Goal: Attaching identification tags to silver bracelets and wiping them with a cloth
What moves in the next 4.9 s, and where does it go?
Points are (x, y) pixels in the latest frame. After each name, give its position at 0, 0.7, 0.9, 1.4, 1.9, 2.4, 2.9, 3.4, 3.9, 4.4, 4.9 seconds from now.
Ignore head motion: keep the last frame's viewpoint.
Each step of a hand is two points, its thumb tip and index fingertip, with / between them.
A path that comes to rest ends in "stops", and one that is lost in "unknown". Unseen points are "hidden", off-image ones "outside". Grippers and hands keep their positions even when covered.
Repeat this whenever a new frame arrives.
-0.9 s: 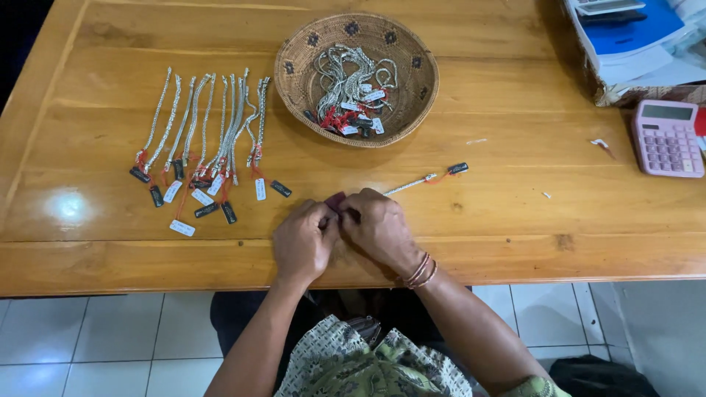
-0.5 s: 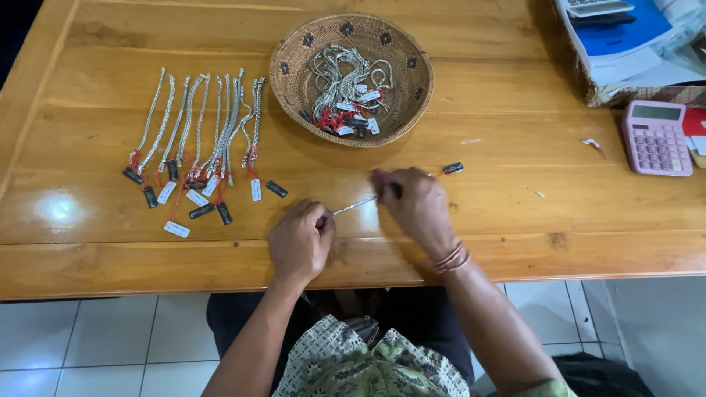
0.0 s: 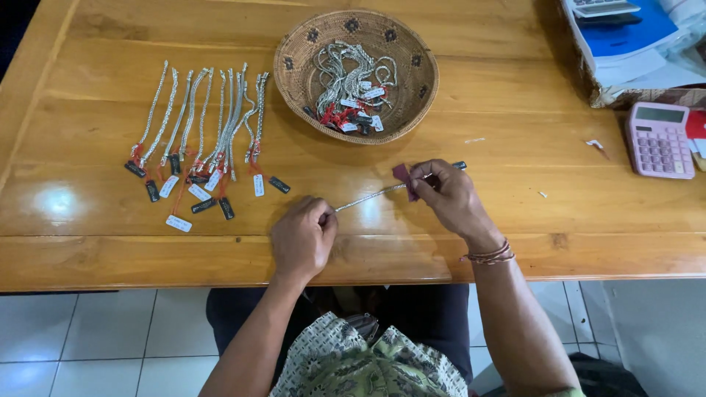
small maroon polishing cloth: (406, 180) (358, 198) (336, 200) (339, 205) (355, 195) (409, 179) (416, 174) (417, 173) (420, 183) (422, 182) (347, 222)
left hand: (330, 214)/(328, 219) (332, 217)/(328, 221) (334, 217)/(327, 222) (331, 219)/(325, 224) (332, 218)/(328, 223) (332, 216)/(329, 221) (332, 216)/(330, 220) (333, 216)/(329, 214) (336, 233)/(335, 234) (335, 236)/(334, 239) (334, 241)/(336, 238)
right hand: (416, 184)/(412, 180) (363, 205)/(361, 194) (338, 206)/(335, 199) (340, 212)/(339, 207) (357, 198)/(357, 192) (409, 180)/(410, 176) (420, 179)/(421, 173) (423, 179)/(423, 172) (419, 188)/(416, 175) (424, 186)/(423, 182) (350, 223)/(348, 218)

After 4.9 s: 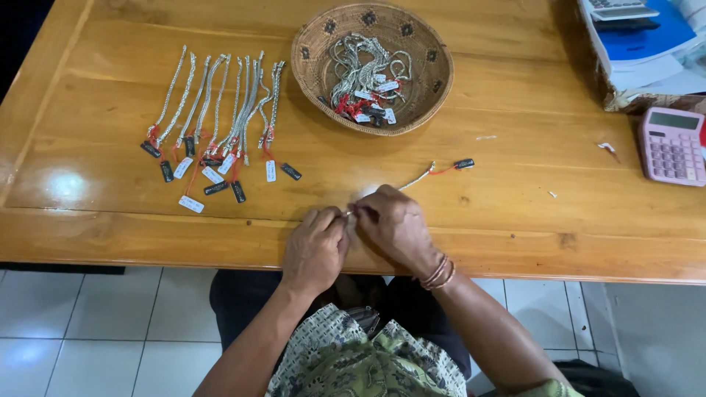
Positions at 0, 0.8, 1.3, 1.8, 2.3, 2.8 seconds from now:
silver bracelet with black tag: (398, 190) (416, 193) (400, 192) (402, 198) (402, 198) (397, 206)
small maroon polishing cloth: (356, 211) (393, 196) (384, 199) (380, 208) (388, 209) (401, 202)
left hand: (342, 229)/(344, 226) (348, 230)/(347, 229) (382, 216)/(361, 210) (359, 231)/(353, 233) stops
right hand: (359, 212)/(357, 207) (395, 198)/(396, 193) (389, 204)/(388, 194) (382, 210)/(380, 206) (389, 213)/(387, 208) (408, 204)/(400, 199)

